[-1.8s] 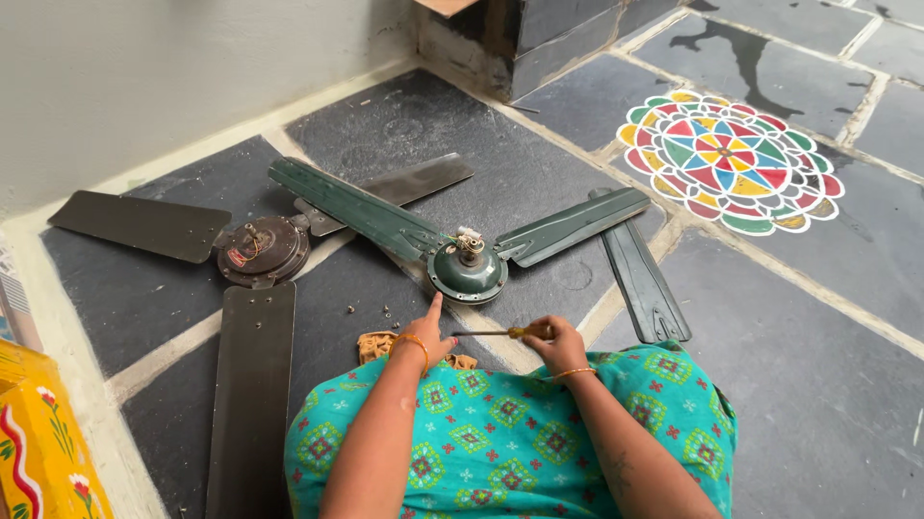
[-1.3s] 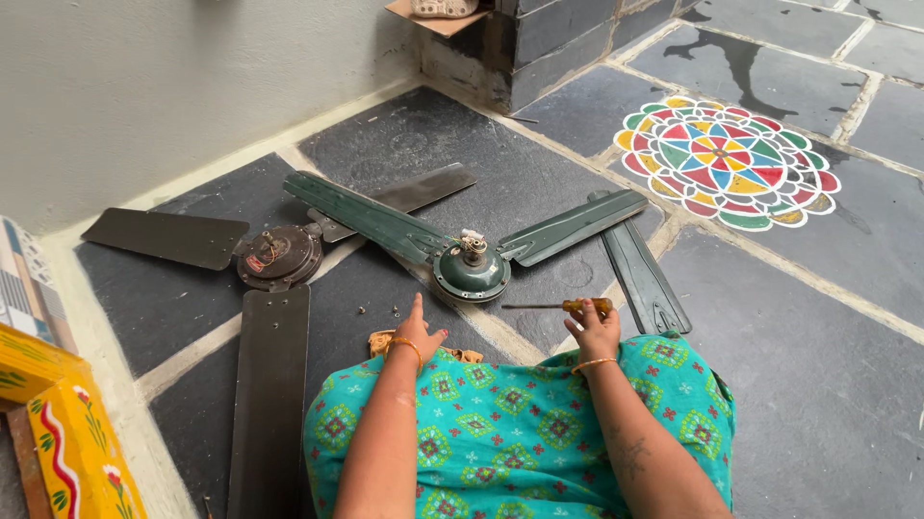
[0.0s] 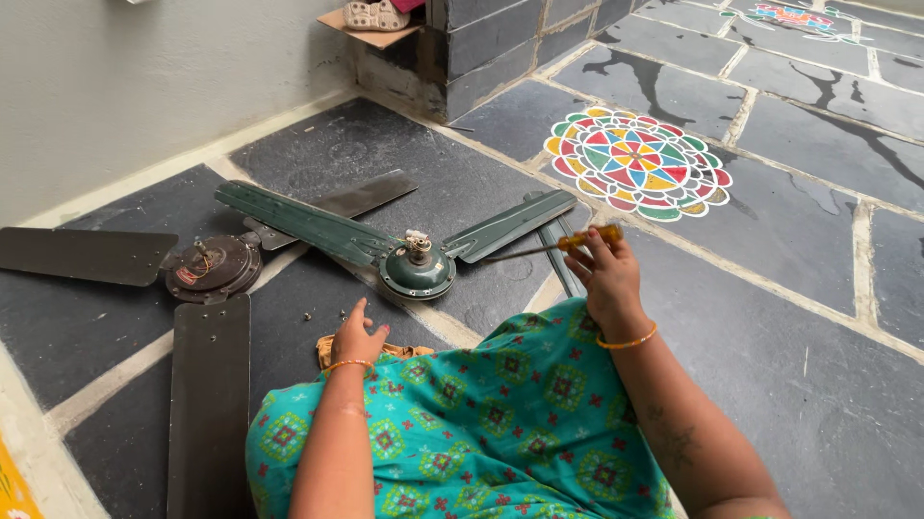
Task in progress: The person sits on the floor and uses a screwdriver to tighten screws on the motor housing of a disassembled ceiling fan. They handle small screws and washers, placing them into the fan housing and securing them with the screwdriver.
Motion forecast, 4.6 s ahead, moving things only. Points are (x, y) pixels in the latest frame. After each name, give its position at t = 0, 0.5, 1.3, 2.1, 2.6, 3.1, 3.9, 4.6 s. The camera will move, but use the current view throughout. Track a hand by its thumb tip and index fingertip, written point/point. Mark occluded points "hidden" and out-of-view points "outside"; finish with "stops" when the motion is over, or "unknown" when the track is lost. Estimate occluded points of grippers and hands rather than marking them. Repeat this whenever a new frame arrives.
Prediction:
yellow-handled screwdriver: (556, 245) (528, 256) (483, 237) (448, 233) (444, 232) (452, 222) (432, 226) (439, 227)
left hand: (388, 329)/(362, 297) (387, 323)/(367, 299) (431, 324)/(425, 298) (431, 329)/(434, 311) (434, 330)/(434, 313) (430, 343)/(424, 319) (413, 337)/(400, 299) (417, 339)/(402, 302)
right hand: (594, 234)/(591, 230) (554, 241)/(558, 238) (483, 228)/(490, 218) (450, 228)/(456, 216) (439, 228)/(449, 215) (449, 220)/(442, 198) (439, 216)/(433, 200) (451, 214)/(449, 197)

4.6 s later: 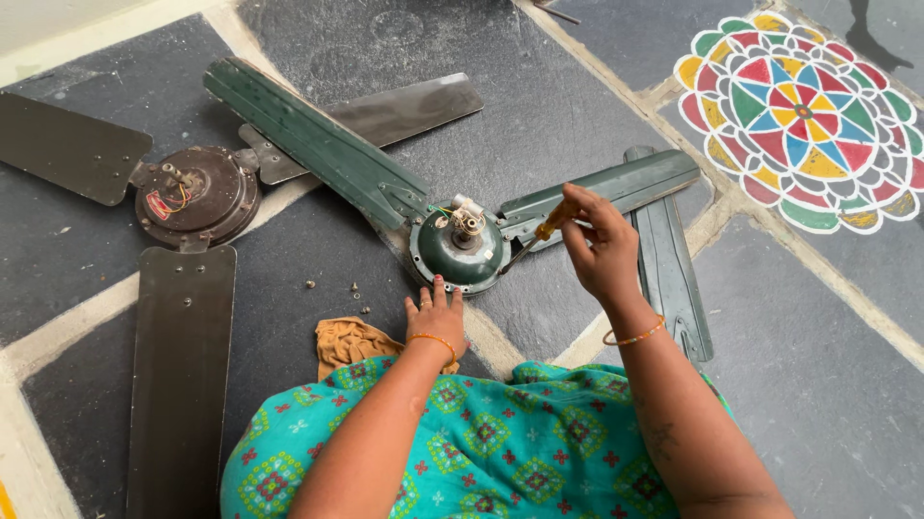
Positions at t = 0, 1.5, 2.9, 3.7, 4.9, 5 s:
right hand: (564, 219)/(568, 190) (539, 228)/(548, 209) (547, 227)/(555, 205) stops

